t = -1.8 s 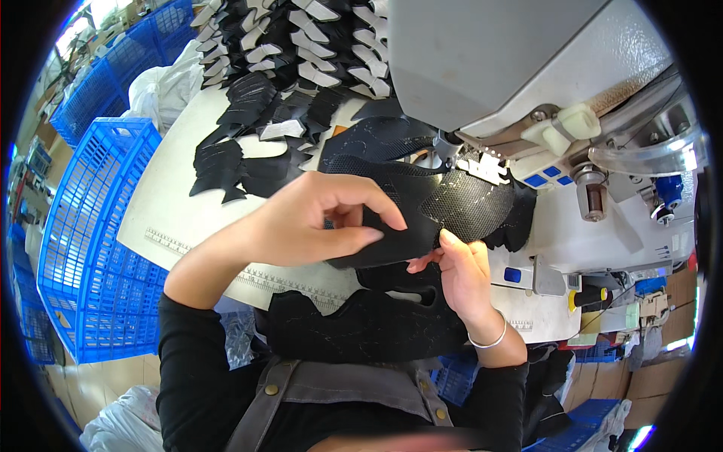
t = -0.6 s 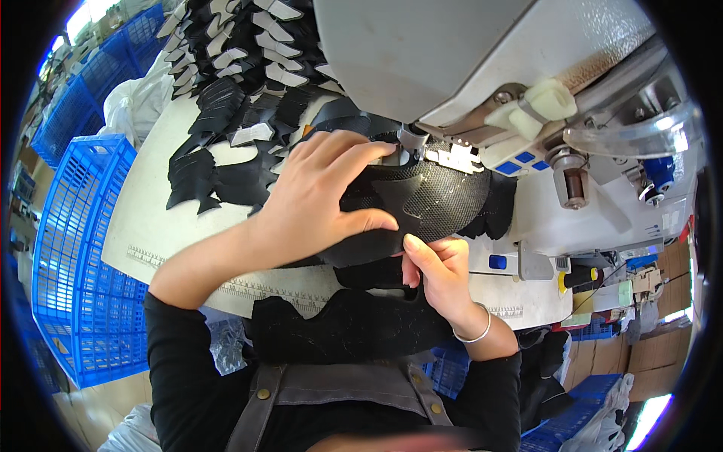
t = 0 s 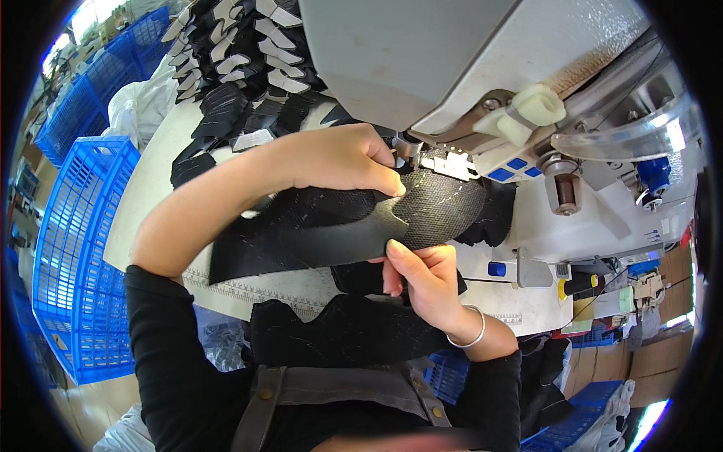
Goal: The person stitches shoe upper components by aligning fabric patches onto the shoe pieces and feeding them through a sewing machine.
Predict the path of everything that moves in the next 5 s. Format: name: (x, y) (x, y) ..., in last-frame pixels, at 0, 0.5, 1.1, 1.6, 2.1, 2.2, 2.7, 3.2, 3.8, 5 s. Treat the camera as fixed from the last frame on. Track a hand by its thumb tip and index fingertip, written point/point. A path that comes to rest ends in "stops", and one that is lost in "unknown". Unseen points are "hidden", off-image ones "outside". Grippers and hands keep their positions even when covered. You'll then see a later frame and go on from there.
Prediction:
black mesh shoe upper: (424, 209) (364, 216) (364, 219) (368, 154) (378, 156) (377, 153) (434, 184) (308, 168) hidden hidden
black mesh shoe upper: (367, 322) (367, 322) (367, 322) (367, 322) (367, 322) (367, 322) (367, 322) (367, 322) (367, 322) (352, 279)
long black fabric patch: (345, 241) (370, 242) (395, 234) (411, 193) (416, 185) (414, 184) hidden hidden hidden hidden
curved black fabric patch: (192, 169) (192, 169) (192, 169) (192, 169) (192, 169) (192, 169) (192, 169) (192, 169) (192, 169) (183, 196)
left hand: (392, 193)/(373, 195) (409, 178)/(399, 193) (412, 182)/(403, 175) (383, 219)/(388, 194) (383, 216)/(404, 193) (385, 201)/(396, 189) (369, 164)/(382, 168) (381, 203)/(401, 184) (346, 134)/(359, 126) (184, 197)/(186, 183)
right hand: (394, 246)/(372, 262) (415, 234)/(399, 256) (439, 199)/(430, 223) (423, 201)/(412, 225) (452, 217)/(445, 198) (449, 219)/(439, 199) (423, 211)/(421, 196) (463, 202)/(461, 193) (486, 184)/(490, 168) (436, 268)/(443, 253)

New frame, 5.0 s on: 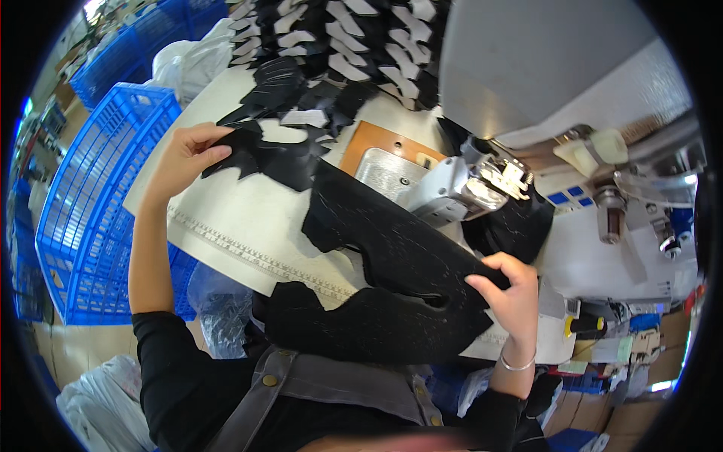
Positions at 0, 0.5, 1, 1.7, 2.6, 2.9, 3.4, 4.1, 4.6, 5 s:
black mesh shoe upper: (395, 271) (415, 300) (422, 283) (421, 265) (435, 246) (431, 245) (409, 258) (435, 246) (426, 227) (440, 242)
curved black fabric patch: (235, 153) (427, 253) (447, 224) (444, 196) (457, 197) (473, 200) (457, 195) (452, 200) (449, 169) (430, 141)
left hand: (228, 157)/(234, 143) (423, 231)/(434, 207) (436, 200)/(447, 181) (446, 166)/(449, 141) (423, 202)/(446, 191) (420, 222)/(454, 190) (411, 234)/(435, 164) (395, 251)/(428, 177) (396, 194)/(412, 162) (426, 222)/(464, 193)
right hand: (467, 279)/(476, 266) (462, 253)/(463, 240) (477, 228)/(480, 212) (485, 209)/(485, 194) (487, 230)/(503, 211) (485, 227)/(487, 205) (501, 230)/(496, 211) (498, 221)/(491, 210) (493, 220)/(489, 200) (473, 220)/(481, 207)

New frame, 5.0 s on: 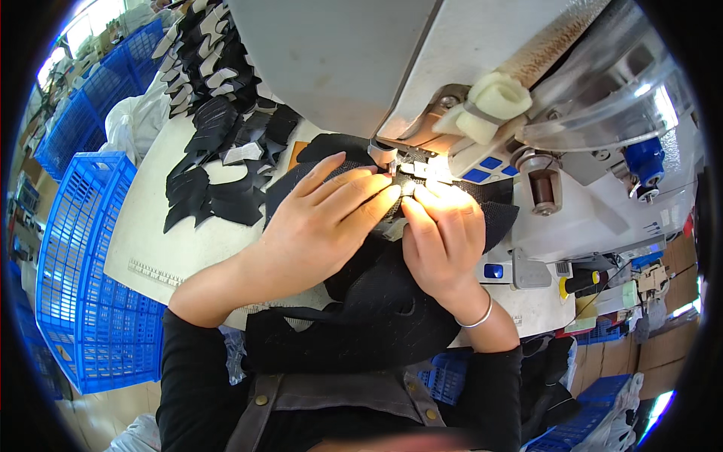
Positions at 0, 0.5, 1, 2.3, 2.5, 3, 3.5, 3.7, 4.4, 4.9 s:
black mesh shoe upper: (373, 249) (370, 232) (363, 234) (365, 225) (358, 234) (345, 213) (352, 213) (393, 204) (410, 214) (390, 218)
long black fabric patch: (234, 202) (234, 202) (234, 202) hidden hidden (240, 203) (256, 179) (342, 251) (347, 248) (338, 256)
left hand: (361, 229)/(389, 192) (353, 199)/(373, 187) (364, 191)/(382, 175) (331, 197)/(341, 173) (331, 209)/(351, 189) (242, 219)/(247, 175) (260, 199)/(259, 180) (344, 247)/(365, 226) (356, 247)/(368, 212) (378, 211)/(354, 189)
right hand: (411, 214)/(413, 200) (381, 221)/(390, 204) (389, 242)/(376, 213) (417, 229)/(413, 195) (424, 242)/(409, 209) (431, 225)/(413, 188) (386, 294)/(378, 281) (367, 280)/(376, 260) (380, 254)/(372, 263) (384, 254)/(387, 278)

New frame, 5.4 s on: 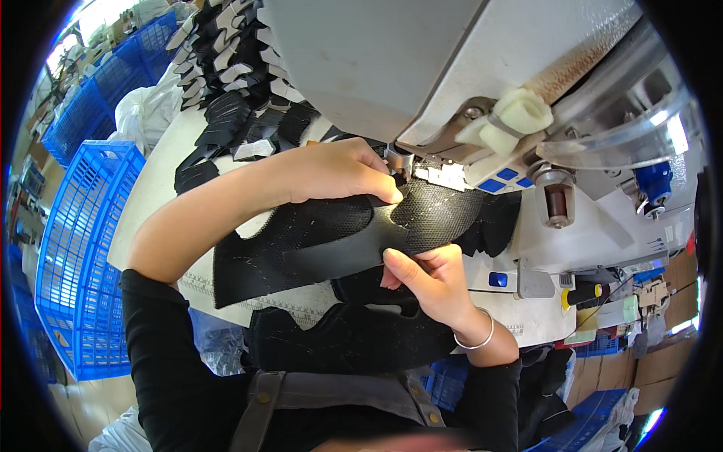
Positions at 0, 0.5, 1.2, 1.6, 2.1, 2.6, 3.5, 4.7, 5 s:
black mesh shoe upper: (378, 220) (354, 241) (365, 208) (369, 183) (406, 198) (415, 191) hidden hidden hidden
black mesh shoe upper: (371, 330) (371, 330) (371, 330) (371, 330) (371, 330) (371, 330) (371, 330) (339, 293) (344, 281)
long black fabric patch: (342, 254) (380, 254) (376, 228) (404, 213) hidden hidden hidden hidden hidden
curved black fabric patch: (195, 177) (195, 177) (195, 177) (195, 177) (195, 177) (195, 177) (195, 177) (197, 186) (273, 198)
left hand: (393, 203)/(370, 208) (398, 215)/(400, 190) (374, 205)/(364, 169) (376, 232)/(396, 208) (368, 190)/(381, 191) (365, 196)/(386, 184) (335, 146)/(351, 136) (182, 198)/(169, 195) (260, 203)/(259, 187)
right hand: (389, 256)/(381, 274) (427, 232)/(426, 254) (424, 209)/(418, 230) (424, 236)/(420, 231) (438, 234)/(431, 215) (446, 224)/(440, 207) (476, 167)/(481, 153) (441, 276)/(450, 262) (429, 244)/(428, 228)

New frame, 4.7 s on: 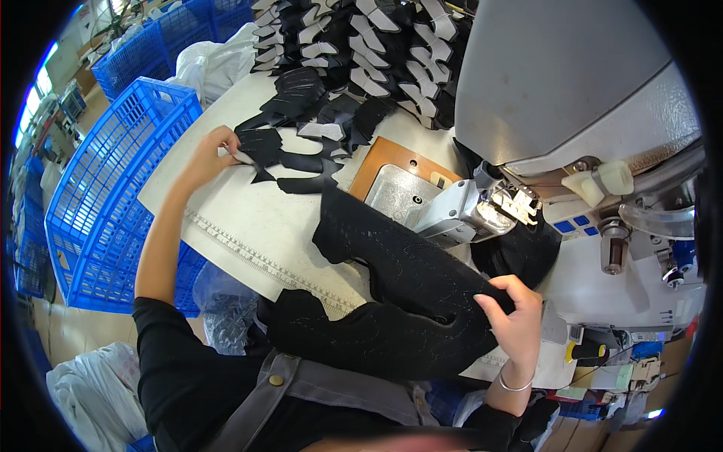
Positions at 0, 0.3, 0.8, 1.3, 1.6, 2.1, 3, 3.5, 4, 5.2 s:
black mesh shoe upper: (395, 288) (415, 279) (421, 309) (420, 296) (423, 285) (423, 267) (437, 259) (416, 263) (437, 261) (444, 281)
curved black fabric patch: (260, 148) (360, 180) (449, 266) (472, 234) (475, 215) (466, 207) (466, 168) (463, 209) (475, 210) (461, 166)
left hand: (241, 155)/(228, 148) (338, 182)/(340, 166) (436, 245)/(453, 229) (458, 201)/(462, 194) (465, 188)/(466, 167) (440, 188)/(460, 172) (429, 224)/(461, 207) (418, 244)/(445, 174) (398, 253)/(432, 192) (445, 271)/(473, 221)
right hand: (479, 298)/(490, 286) (483, 264)/(485, 249) (477, 264)/(475, 251) (493, 236)/(495, 220) (499, 232)/(499, 216) (492, 229)/(500, 213) (476, 272)/(499, 237) (505, 252)/(504, 230) (510, 243)/(505, 225) (495, 242)/(497, 220)

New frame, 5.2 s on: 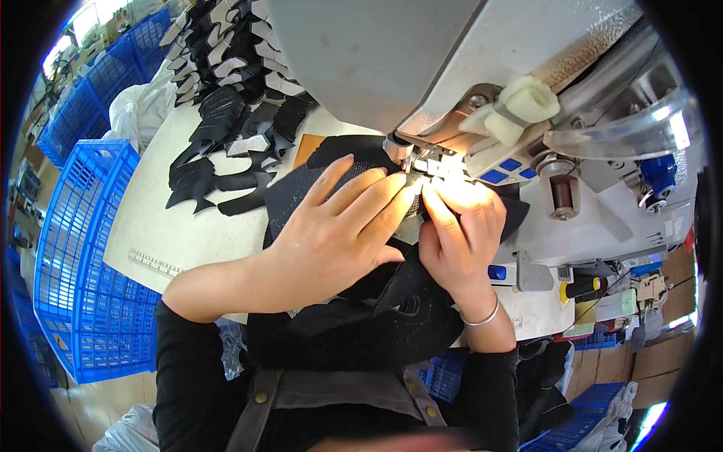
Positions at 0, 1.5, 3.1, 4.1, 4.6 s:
black mesh shoe upper: (378, 271) (362, 249) (338, 210) (419, 212) (420, 207)
curved black fabric patch: (350, 150) hidden (336, 145) (344, 146) (348, 139)
long black fabric patch: (239, 181) (239, 181) (255, 185) (365, 245) (360, 247)
left hand: (387, 257)/(400, 198) (374, 192)/(397, 177) (264, 195)/(256, 172) (372, 238)/(390, 221) (376, 223)/(378, 176)
right hand: (435, 211)/(428, 190) (439, 278)/(412, 231) (434, 223)/(423, 198) (378, 263)/(371, 256) (395, 245)/(379, 268)

